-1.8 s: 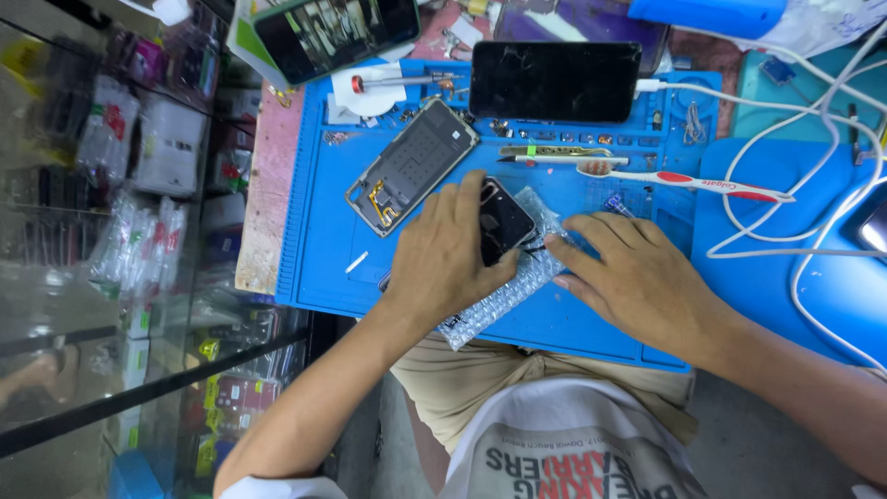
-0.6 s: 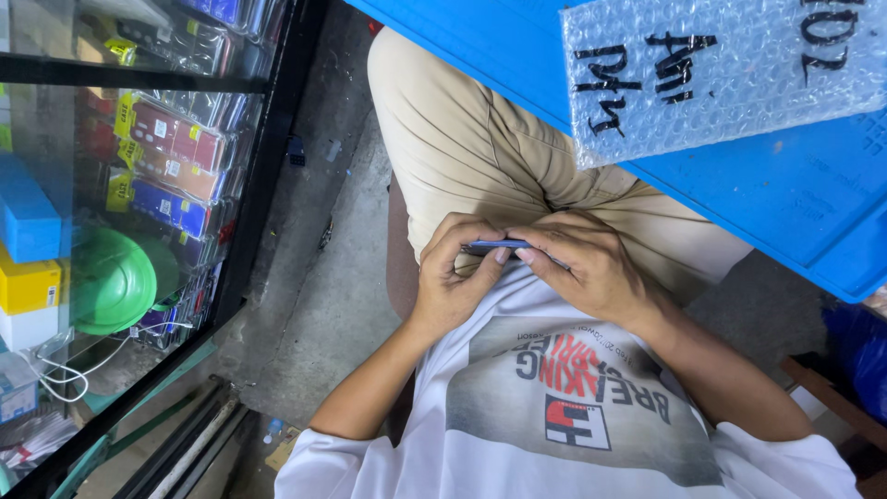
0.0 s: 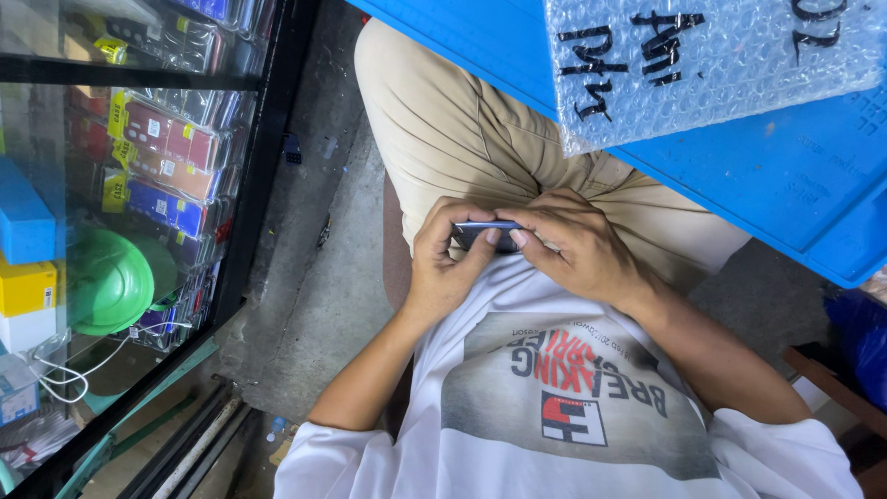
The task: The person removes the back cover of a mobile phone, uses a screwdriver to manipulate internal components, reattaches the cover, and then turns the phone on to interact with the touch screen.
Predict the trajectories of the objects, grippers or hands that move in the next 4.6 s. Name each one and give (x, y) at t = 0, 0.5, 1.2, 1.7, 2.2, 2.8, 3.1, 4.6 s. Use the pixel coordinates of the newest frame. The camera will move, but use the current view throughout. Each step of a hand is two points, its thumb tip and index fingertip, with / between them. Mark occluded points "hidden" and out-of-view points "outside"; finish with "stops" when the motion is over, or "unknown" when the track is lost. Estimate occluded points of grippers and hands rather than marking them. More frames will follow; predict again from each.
opened phone with exposed battery: (486, 233) (487, 231) (640, 212) (644, 144) outside stops
left hand: (494, 234)/(485, 218) (499, 226)/(486, 211) (639, 170)/(636, 143) (671, 123)/(647, 72) outside outside outside outside
right hand: (518, 237)/(505, 212) (516, 230)/(506, 211) (722, 214)/(749, 124) (827, 165)/(886, 91) outside outside outside outside

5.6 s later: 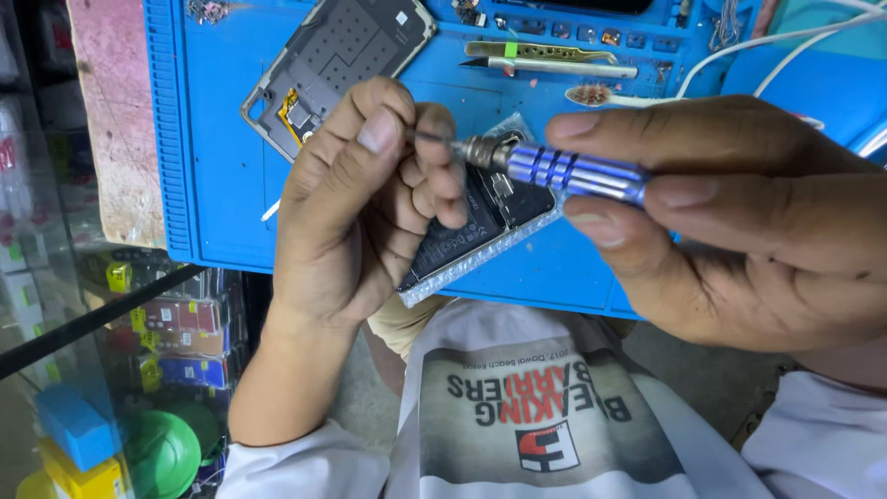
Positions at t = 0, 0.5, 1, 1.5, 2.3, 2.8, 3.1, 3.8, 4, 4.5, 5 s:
blue precision screwdriver: (561, 171) (569, 146) (577, 118) (519, 129) (507, 133) (500, 134) (532, 116) (620, 122) (643, 124) (699, 128) (676, 136)
left hand: (375, 115)/(408, 124) (390, 100)/(423, 108) (482, 159)/(488, 135) (463, 183)/(499, 127) (501, 238)/(469, 139) (499, 277)/(449, 188) (462, 296)/(408, 214) (440, 289)/(383, 219) (436, 290)/(379, 219) (432, 296)/(383, 222) (391, 284)/(320, 220)
right hand: (586, 207)/(658, 162) (583, 171)/(626, 172) (572, 141)/(615, 87) (520, 166)/(537, 124) (519, 149)/(524, 112) (514, 141)/(473, 72) (537, 128)/(511, 67) (523, 137)/(544, 93) (512, 131)/(541, 90) (660, 149)/(684, 103) (670, 155)/(682, 125)

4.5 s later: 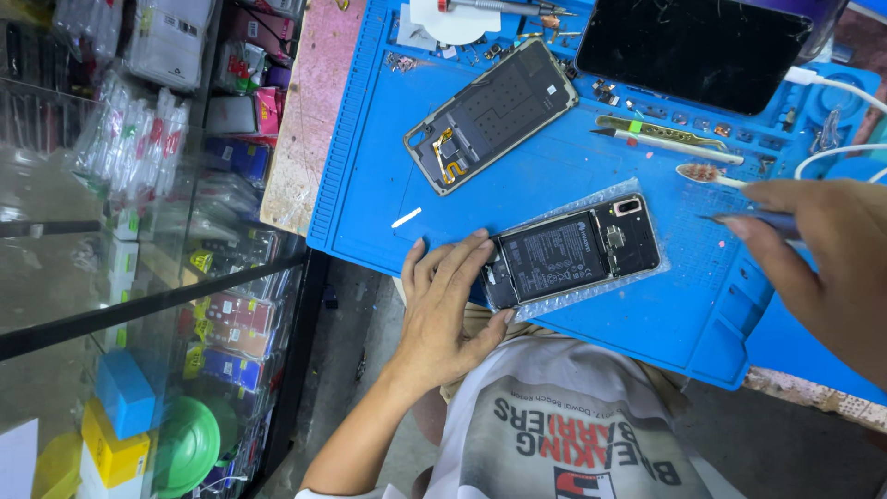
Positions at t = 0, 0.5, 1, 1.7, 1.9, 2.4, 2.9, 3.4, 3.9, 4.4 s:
blue-magenta phone back cover: (491, 115) (491, 115) (491, 115) (491, 115) (491, 115) (491, 115) (491, 115) (494, 98) (496, 131) (550, 94)
blue precision screwdriver: (769, 220) (745, 226) (749, 223) (757, 217) (759, 215) (675, 233) (678, 239) (727, 134) (712, 160) (696, 185)
left hand: (506, 319)/(487, 245) (477, 299)/(444, 230) (387, 168)/(419, 122) (409, 172)/(405, 165) (416, 158)/(410, 154) (550, 193)/(556, 201) (549, 219)/(546, 224) (453, 179)/(414, 104) (451, 200)/(416, 85) (582, 180)/(541, 63)
right hand: (733, 233)/(757, 201) (736, 243)/(750, 220) (725, 229)/(738, 222) (752, 253)/(784, 253) (762, 240)/(817, 228) (680, 269)/(719, 282) (683, 270)/(729, 250) (707, 182)/(695, 125) (570, 188)/(551, 126) (561, 247)/(562, 188)

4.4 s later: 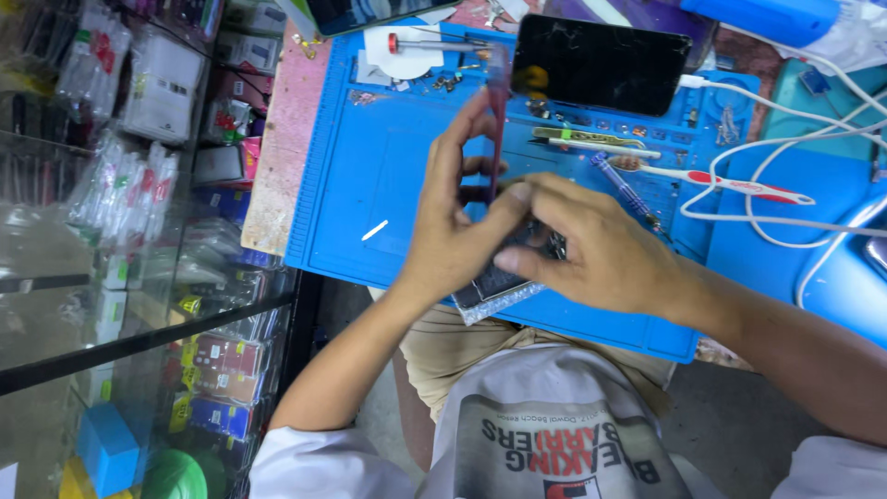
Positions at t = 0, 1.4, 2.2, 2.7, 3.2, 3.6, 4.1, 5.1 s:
blue-magenta phone back cover: (496, 128) (541, 224) (527, 226) (527, 226) (527, 226) (535, 226) (579, 211) (585, 207)
blue precision screwdriver: (626, 193) (626, 193) (626, 193) (626, 193) (626, 193) (626, 193) (626, 193) (649, 191)
thin silver metal bracket: (374, 230) (374, 230) (374, 230) (374, 230) (374, 230) (374, 230) (382, 227) (397, 222)
left hand: (528, 197)/(481, 103) (519, 268)/(552, 177) (546, 306)/(559, 269) (553, 304)/(562, 268) (529, 304)/(559, 267) (521, 281)/(539, 214) (530, 236)/(596, 151) (382, 235)/(376, 231)
right hand: (515, 257)/(510, 205) (611, 296)/(582, 268) (597, 292)/(581, 270) (599, 295)/(585, 274) (605, 291)/(585, 271) (606, 293)/(590, 275) (626, 278)/(624, 252) (682, 235)/(676, 199)

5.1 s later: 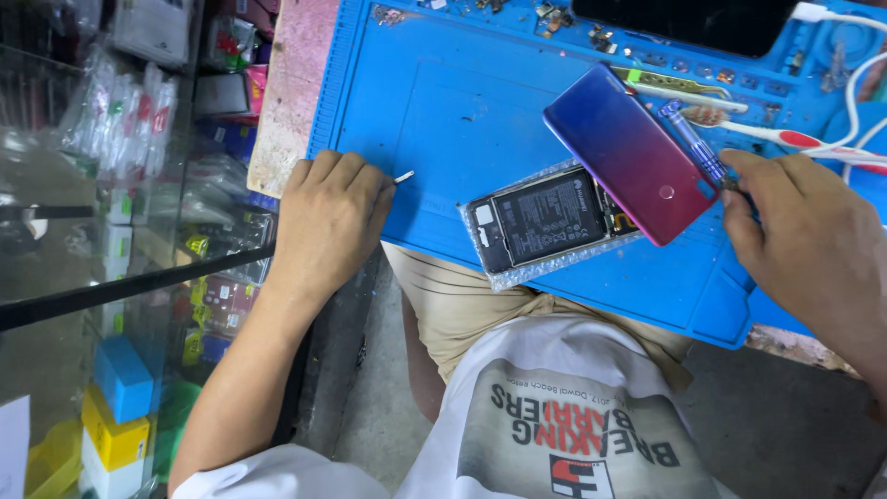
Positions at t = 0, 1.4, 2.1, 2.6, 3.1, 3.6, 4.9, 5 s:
blue precision screwdriver: (699, 148) (684, 163) stops
thin silver metal bracket: (402, 177) (571, 307) (569, 223) (580, 261) (590, 293) (585, 315) hidden hidden
left hand: (386, 193)/(378, 188) (554, 314)/(556, 297) (555, 229)/(562, 216) (561, 229)/(570, 216) (567, 297)/(570, 262) (565, 312)/(575, 304) (577, 233)/(573, 238) (602, 235)/(592, 227)
right hand: (727, 200)/(727, 158) (591, 314)/(584, 319) (596, 311)/(584, 291) (593, 319)/(579, 300) (600, 312)/(591, 311) (604, 316)/(595, 305) (605, 312)/(607, 295) (614, 310)/(616, 293)

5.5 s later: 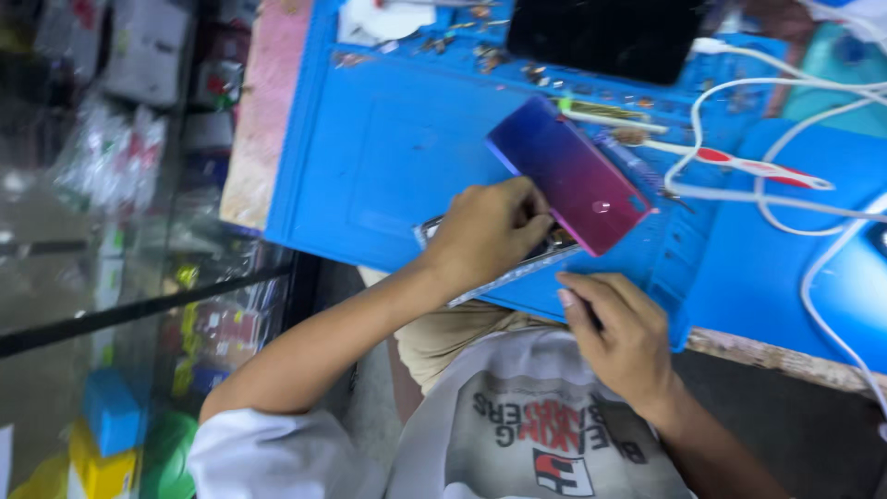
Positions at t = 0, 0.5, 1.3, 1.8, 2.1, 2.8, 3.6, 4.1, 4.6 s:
left hand: (546, 215)/(539, 208) (544, 215)/(532, 212) (540, 270)/(545, 219) (541, 268)/(542, 214) (537, 266)/(543, 214) (537, 264)/(542, 200) (535, 262)/(543, 206) (526, 223)/(543, 207) (532, 218)/(545, 208)
right hand: (567, 289)/(566, 273) (556, 284)/(556, 253) (553, 285)/(551, 241) (553, 284)/(550, 248) (550, 285)/(547, 250) (549, 282)/(548, 248) (549, 285)/(546, 248) (556, 288)/(546, 251) (562, 287)/(554, 255)

